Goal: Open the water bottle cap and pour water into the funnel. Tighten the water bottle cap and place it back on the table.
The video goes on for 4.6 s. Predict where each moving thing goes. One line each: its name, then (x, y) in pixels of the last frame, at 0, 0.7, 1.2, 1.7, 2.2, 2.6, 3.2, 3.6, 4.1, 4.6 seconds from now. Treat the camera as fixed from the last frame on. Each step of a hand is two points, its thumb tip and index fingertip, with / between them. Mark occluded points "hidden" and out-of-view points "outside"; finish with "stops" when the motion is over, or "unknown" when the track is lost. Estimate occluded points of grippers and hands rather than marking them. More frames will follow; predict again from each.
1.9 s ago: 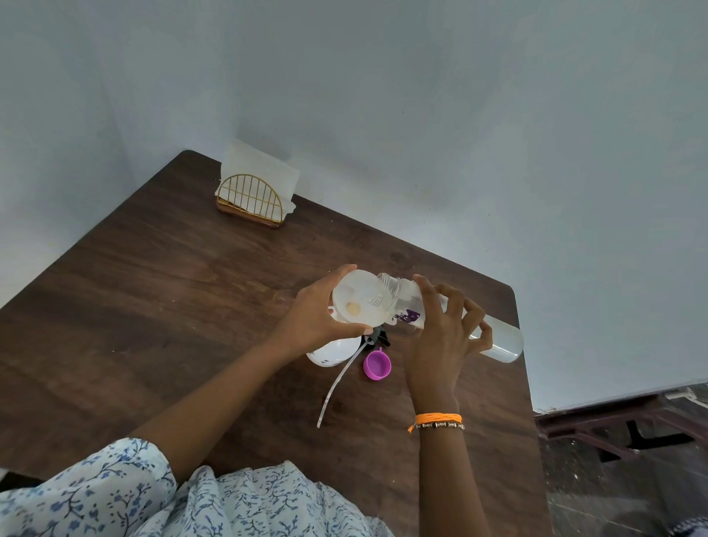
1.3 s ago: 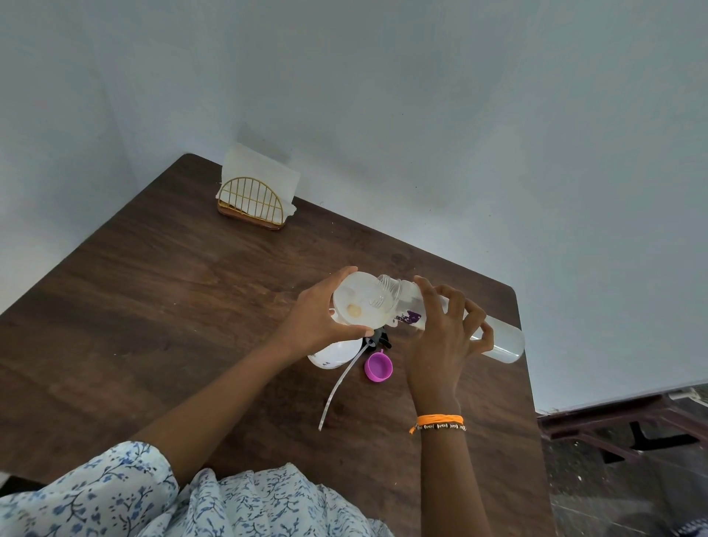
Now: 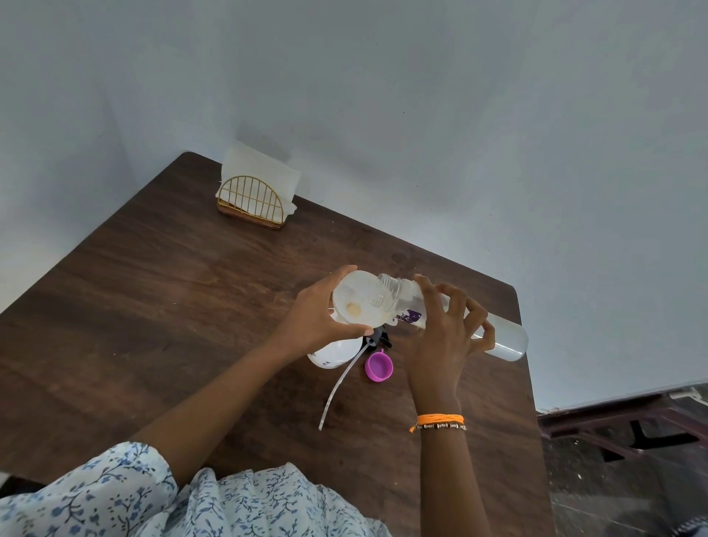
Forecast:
clear water bottle with purple label: (454, 317) (455, 318) (457, 318) (456, 319) (457, 319) (458, 319) (439, 311) (466, 258) (472, 185) (451, 183)
white plastic funnel: (362, 300) (362, 302) (363, 303) (362, 302) (363, 302) (363, 302) (365, 303) (367, 296) (379, 303) (379, 303)
left hand: (372, 326)/(358, 263) (373, 327)/(359, 265) (373, 326)/(358, 263) (373, 327)/(359, 265) (373, 327)/(357, 265) (372, 328)/(357, 265) (374, 330)/(357, 264) (383, 318)/(364, 247) (434, 273)/(426, 204) (441, 246)/(428, 201)
right hand: (405, 330)/(419, 279) (411, 331)/(422, 279) (414, 328)/(423, 278) (411, 330)/(421, 280) (417, 331)/(423, 280) (418, 334)/(424, 280) (420, 319)/(439, 269) (461, 253)/(487, 232) (470, 169)/(514, 143) (450, 256)/(449, 247)

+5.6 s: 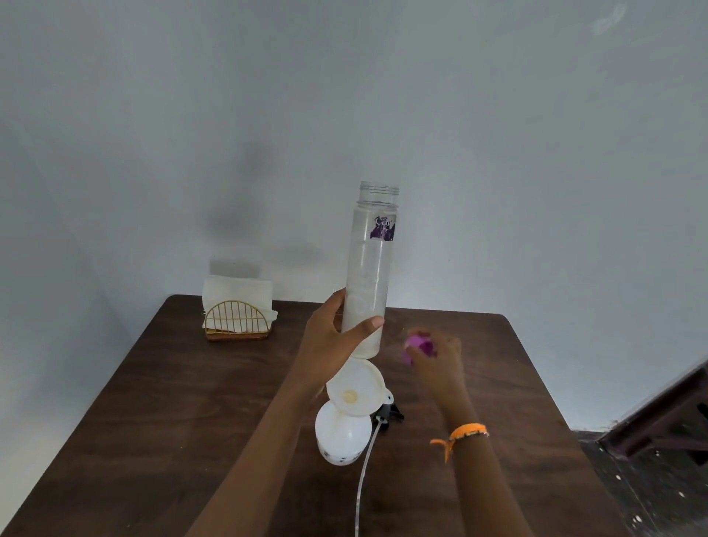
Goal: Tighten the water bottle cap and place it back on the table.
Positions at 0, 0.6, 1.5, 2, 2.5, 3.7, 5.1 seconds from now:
clear water bottle with purple label: (370, 271) (358, 226) (362, 232) (367, 231) (361, 246) (366, 232) (398, 246)
purple bottle cap: (417, 349) (415, 129) (383, 124) (397, 133) (384, 141) (387, 132) (427, 118)
left hand: (382, 315)/(368, 289) (370, 270)/(336, 230) (358, 274)/(361, 246) (370, 268)/(346, 231) (368, 285)/(361, 252) (374, 265)/(355, 230) (401, 284)/(395, 248)
right hand: (405, 345)/(407, 335) (415, 137)/(424, 120) (394, 140)/(375, 111) (388, 141)/(384, 127) (396, 152)/(370, 123) (420, 122)/(403, 119) (411, 116)/(376, 104)

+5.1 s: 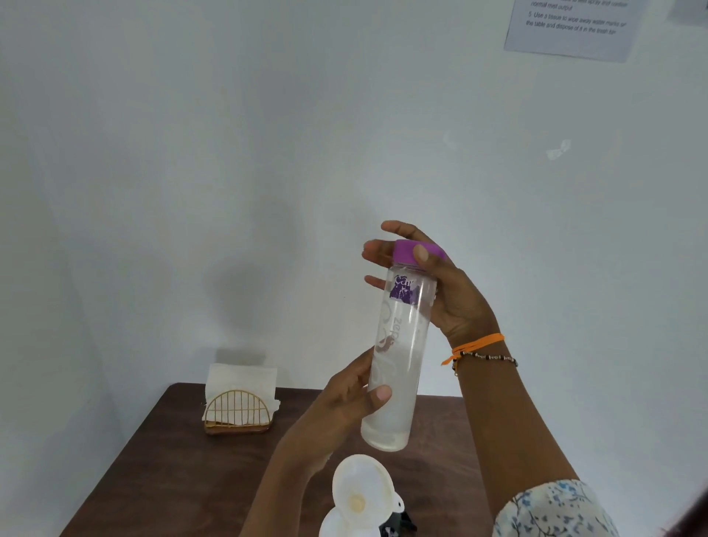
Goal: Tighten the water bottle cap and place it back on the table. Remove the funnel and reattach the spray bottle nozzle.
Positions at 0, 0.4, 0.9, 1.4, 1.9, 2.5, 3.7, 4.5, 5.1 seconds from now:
clear water bottle with purple label: (400, 352) (388, 349) (384, 340) (350, 360) (318, 387) (310, 379) stops
purple bottle cap: (418, 254) (408, 262) (409, 263) (359, 311) (329, 360) (310, 347) stops
white plastic funnel: (364, 490) (364, 490) (364, 490) (364, 490) (364, 490) (364, 490) (360, 487) (390, 483) (389, 489)
left hand: (405, 386)/(397, 345) (395, 383)/(381, 344) (392, 367)/(366, 327) (342, 395)/(324, 369) (310, 422)/(300, 404) (307, 424)/(302, 414) (345, 506)/(356, 491) (362, 518)/(358, 493) (363, 519)/(356, 497)
right hand: (405, 246)/(377, 229) (387, 258)/(384, 250) (386, 251)/(390, 250) (344, 321)/(349, 298) (320, 373)/(325, 349) (308, 364)/(310, 340) (379, 471)/(381, 456) (405, 498)/(396, 484) (399, 497)/(394, 484)

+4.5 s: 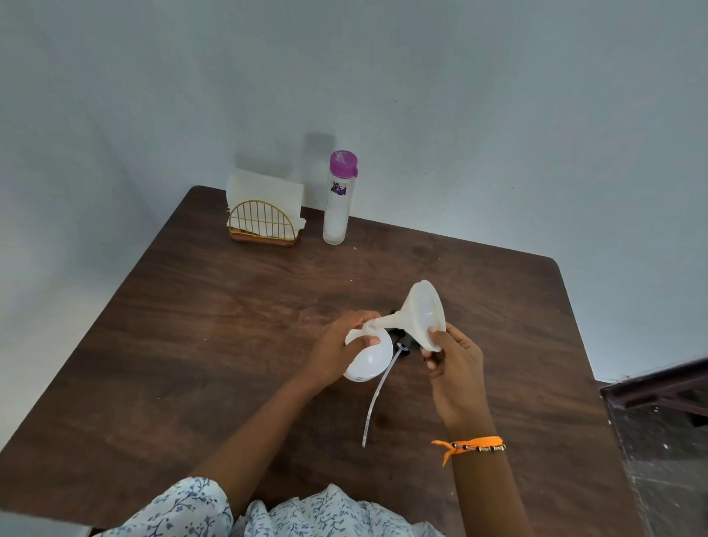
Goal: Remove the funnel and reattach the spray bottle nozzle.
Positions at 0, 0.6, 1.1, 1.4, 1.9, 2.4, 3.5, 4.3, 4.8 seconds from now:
white plastic funnel: (418, 317) (416, 321) (417, 329) (422, 319) (389, 265) (372, 233) (380, 239) stops
black spray nozzle with tube: (404, 340) (404, 340) (404, 340) (404, 340) (404, 340) (404, 340) (401, 336) (414, 294) (455, 230)
left hand: (380, 337)/(380, 316) (381, 337)/(376, 318) (382, 338)/(381, 320) (382, 338)/(378, 317) (363, 296)/(365, 288) (346, 270)/(348, 261) (357, 330)/(374, 317) (380, 332)/(384, 320) (378, 333)/(381, 321)
right hand: (428, 330)/(422, 317) (422, 328)/(419, 316) (424, 332)/(423, 319) (427, 330)/(421, 316) (403, 275)/(403, 262) (389, 239)/(383, 229) (398, 334)/(414, 334) (415, 312)/(424, 303) (455, 256)/(468, 231)

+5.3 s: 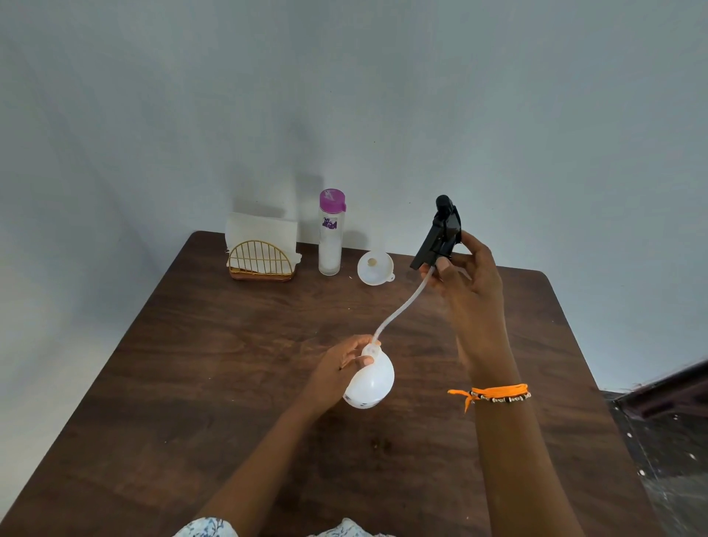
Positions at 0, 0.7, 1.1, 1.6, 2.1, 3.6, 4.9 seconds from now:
black spray nozzle with tube: (440, 233) (398, 301) (405, 325) (379, 331) (368, 342) (382, 335) (389, 337)
left hand: (379, 359)/(378, 349) (379, 359)/(380, 348) (374, 359)/(378, 345) (374, 357)/(371, 343) (365, 362)/(358, 345) (368, 360)/(366, 339) (376, 371)/(373, 345)
right hand: (442, 259)/(454, 230) (397, 327)/(417, 302) (379, 343)/(385, 330) (361, 354)/(370, 341) (373, 360)/(363, 343) (369, 355)/(369, 333) (373, 355)/(372, 335)

